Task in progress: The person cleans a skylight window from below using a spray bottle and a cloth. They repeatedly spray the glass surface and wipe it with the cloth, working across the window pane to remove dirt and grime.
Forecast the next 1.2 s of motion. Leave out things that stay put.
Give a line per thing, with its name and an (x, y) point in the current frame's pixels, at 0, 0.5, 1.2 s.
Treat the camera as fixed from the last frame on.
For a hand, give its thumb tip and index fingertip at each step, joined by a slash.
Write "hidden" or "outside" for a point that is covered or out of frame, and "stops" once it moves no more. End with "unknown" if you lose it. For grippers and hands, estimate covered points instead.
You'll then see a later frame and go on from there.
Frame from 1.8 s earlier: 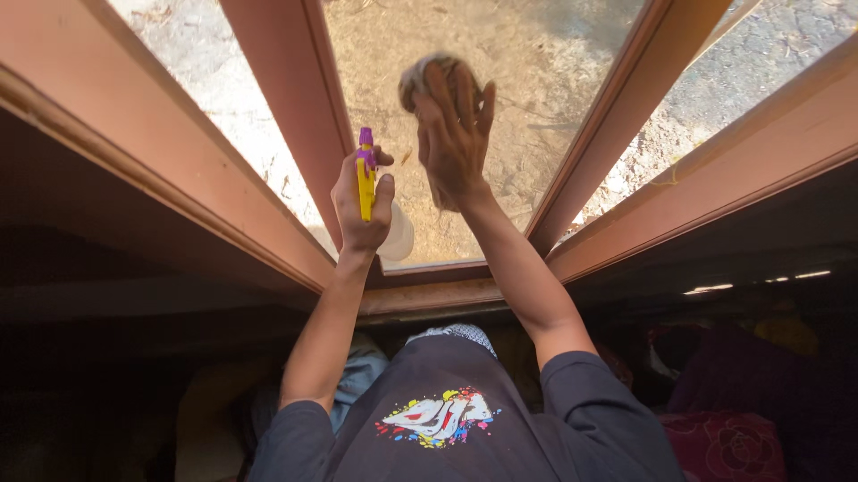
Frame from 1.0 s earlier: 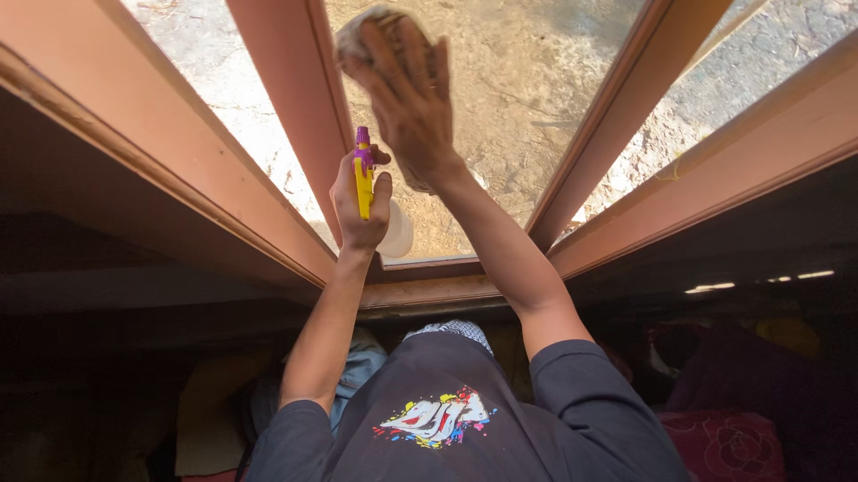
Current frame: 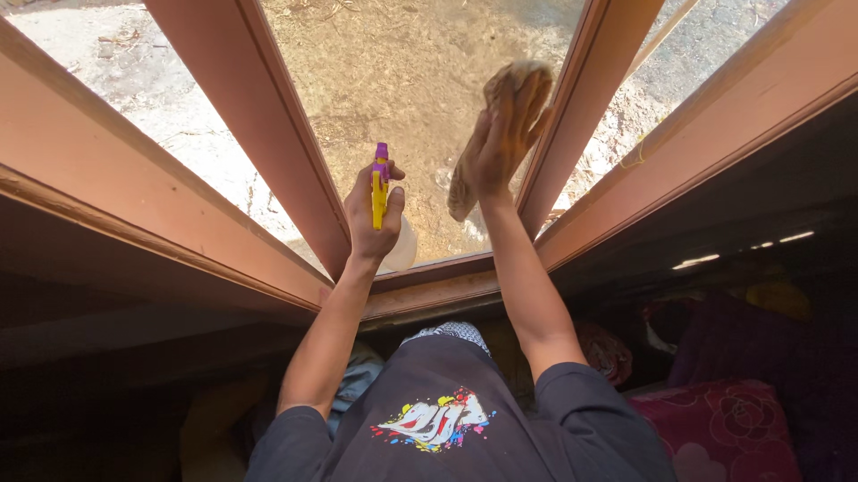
spray bottle with yellow and purple head: (383, 212) (395, 195) (399, 190)
gray-brown cleaning cloth: (503, 123) (505, 117) (503, 64)
left hand: (398, 189)/(390, 164) (411, 170)/(407, 146) (417, 167)/(413, 141)
right hand: (487, 108)/(501, 76) (485, 103)/(509, 70) (488, 44)/(499, 5)

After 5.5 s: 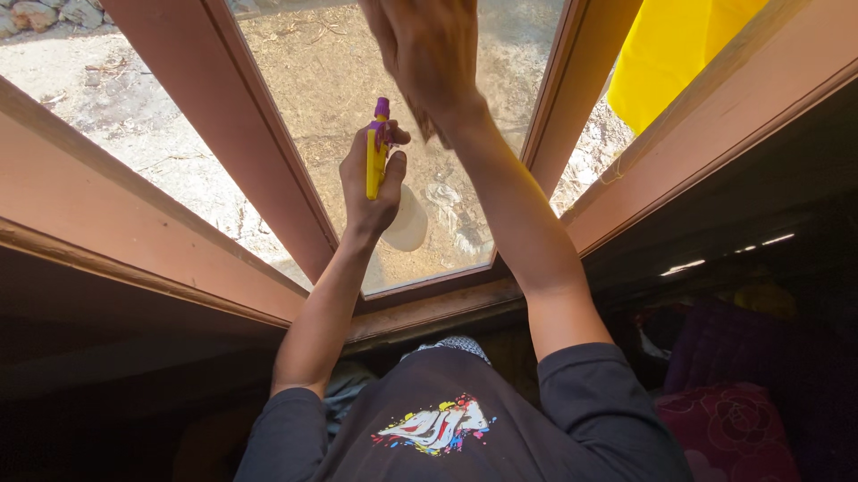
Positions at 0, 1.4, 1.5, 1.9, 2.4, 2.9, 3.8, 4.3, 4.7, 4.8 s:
spray bottle with yellow and purple head: (382, 181) (420, 306) (417, 314) (428, 329) (451, 322) (451, 321) (381, 302) (319, 290) (296, 284) (294, 283)
gray-brown cleaning cloth: (422, 54) (495, 244) (491, 251) (482, 270) (492, 266) (490, 265) (445, 228) (375, 209) (363, 164) (334, 180)
left hand: (398, 155)/(393, 126) (423, 282)/(418, 274) (419, 290)/(415, 284) (429, 306)/(425, 305) (458, 298)/(453, 298) (458, 297)/(451, 295) (390, 281)/(384, 269) (329, 268)/(318, 256) (303, 260)/(291, 247) (302, 258)/(291, 245)
right hand: (379, 28)/(378, 3) (502, 228)/(505, 207) (496, 236)/(499, 215) (485, 254)/(484, 233) (495, 250)/(494, 228) (491, 249)/(489, 229) (441, 217)/(445, 195) (356, 216)/(341, 202) (341, 172)/(329, 153) (318, 190)/(300, 173)

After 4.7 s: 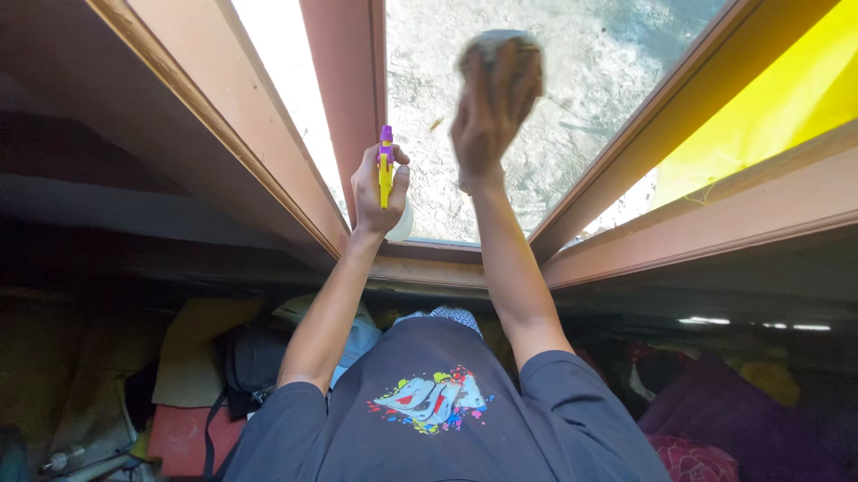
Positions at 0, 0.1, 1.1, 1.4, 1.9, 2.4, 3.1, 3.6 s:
spray bottle with yellow and purple head: (387, 189) (386, 187) (382, 194) (380, 193) (383, 194) (392, 193) (437, 186) (448, 186)
gray-brown cleaning cloth: (497, 83) (459, 92) (442, 63) (469, 58) (435, 38) (469, 94) (592, 97) (623, 73)
left hand: (403, 166)/(395, 149) (403, 164)/(395, 147) (397, 177)/(399, 151) (395, 175)/(397, 149) (398, 176)/(397, 152) (408, 177)/(408, 152) (455, 169)/(459, 145) (466, 169)/(472, 149)
right hand: (469, 86)/(471, 58) (437, 99)/(430, 73) (413, 69)/(408, 37) (437, 53)/(447, 16) (399, 12)/outside (441, 84)/(451, 50) (577, 85)/(606, 51) (604, 61)/(642, 25)

